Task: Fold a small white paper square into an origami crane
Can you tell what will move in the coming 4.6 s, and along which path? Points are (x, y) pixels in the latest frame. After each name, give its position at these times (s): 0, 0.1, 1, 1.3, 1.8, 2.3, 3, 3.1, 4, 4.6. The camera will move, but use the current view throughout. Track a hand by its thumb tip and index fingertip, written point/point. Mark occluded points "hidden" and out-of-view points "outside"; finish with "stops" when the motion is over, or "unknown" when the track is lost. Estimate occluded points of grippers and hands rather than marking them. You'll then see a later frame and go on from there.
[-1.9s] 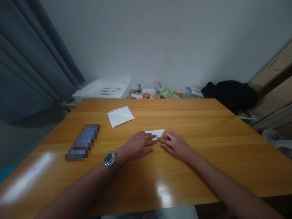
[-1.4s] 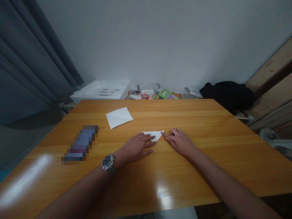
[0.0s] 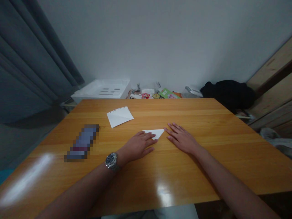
left hand: (154, 149)/(158, 141) (154, 149)/(158, 141) (154, 152)/(159, 138) (154, 152)/(159, 138) (154, 152)/(158, 140) (153, 144)/(154, 133) (154, 147)/(154, 136) (153, 146)/(153, 137) (152, 142)/(155, 135) (153, 140)/(154, 137)
right hand: (169, 138)/(165, 129) (169, 137)/(165, 129) (162, 150)/(157, 137) unknown

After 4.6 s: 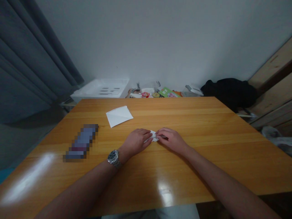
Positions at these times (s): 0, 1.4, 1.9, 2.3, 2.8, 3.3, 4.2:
small folded white paper: (154, 136) (153, 134) (151, 137) (151, 138) (152, 137) (150, 138) (153, 143)
left hand: (153, 140)/(153, 137) (149, 133)/(147, 136) (150, 134)/(149, 135) (148, 134)/(152, 130) (148, 134)/(153, 131) (149, 131)/(148, 131) (152, 133)/(151, 135)

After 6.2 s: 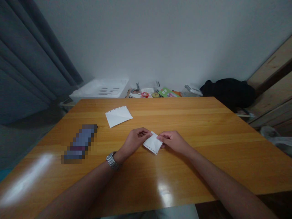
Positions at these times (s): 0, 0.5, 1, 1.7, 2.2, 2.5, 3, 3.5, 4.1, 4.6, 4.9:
small folded white paper: (153, 143) (155, 139) (155, 137) (156, 135) (158, 140) (157, 138) (157, 138) (155, 137) (158, 136) (152, 134) (149, 133)
left hand: (152, 134)/(151, 136) (151, 134)/(150, 136) (151, 133)/(149, 137) (147, 132)/(148, 131) (153, 144)/(156, 138) (155, 145)/(156, 136) (154, 147)/(157, 140) (155, 154)/(157, 144) (156, 155)/(158, 142) (153, 145)/(153, 133) (151, 142)/(151, 133)
right hand: (158, 137)/(159, 143) (160, 135)/(160, 140) (160, 133)/(160, 140) (161, 131)/(161, 136) (161, 132)/(159, 134) (160, 135)/(156, 131) (161, 138)/(153, 133) (157, 142)/(153, 133) (164, 135)/(159, 128) (161, 138)/(158, 132) (160, 144)/(156, 137)

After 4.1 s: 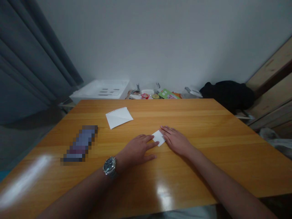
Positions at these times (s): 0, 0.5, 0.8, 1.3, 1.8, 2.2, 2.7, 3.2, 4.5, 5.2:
small folded white paper: (158, 137) (152, 136) (149, 135) (152, 138) (155, 140) (156, 141) stops
left hand: (156, 157)/(159, 144) (153, 147)/(153, 135) (151, 144)/(151, 134) (151, 142)/(153, 137) (152, 148)/(155, 142) (153, 152)/(157, 144) (155, 157)/(160, 149) (156, 158)/(160, 148) (155, 163)/(159, 152) (156, 164)/(161, 148)
right hand: (164, 137)/(159, 130) (162, 140)/(158, 134) (160, 146)/(156, 139) (159, 144)/(154, 139) (161, 141)/(158, 141) (162, 139)/(159, 140) (161, 138)/(162, 139) (161, 137)/(163, 138) stops

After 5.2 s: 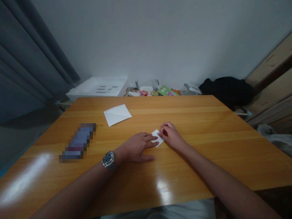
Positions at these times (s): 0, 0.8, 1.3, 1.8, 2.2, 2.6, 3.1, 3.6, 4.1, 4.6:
small folded white paper: (157, 137) (157, 136) (156, 136) (156, 136) (157, 137) (157, 136) (157, 136) (157, 136) (153, 132) (154, 134)
left hand: (155, 160)/(161, 144) (155, 158)/(160, 145) (154, 157)/(160, 146) (154, 158)/(160, 146) (153, 159)/(159, 148) (153, 160)/(159, 148) (154, 159)/(160, 148) (153, 157)/(160, 148) (154, 151)/(161, 139) (149, 141)/(152, 136)
right hand: (159, 133)/(162, 134) (161, 132)/(161, 132) (159, 139)/(162, 133) (160, 132)/(162, 132) (161, 131)/(161, 131) (161, 131)/(161, 131) (159, 137)/(162, 133) (161, 131)/(162, 131) (160, 136)/(154, 132) (160, 138)/(154, 133)

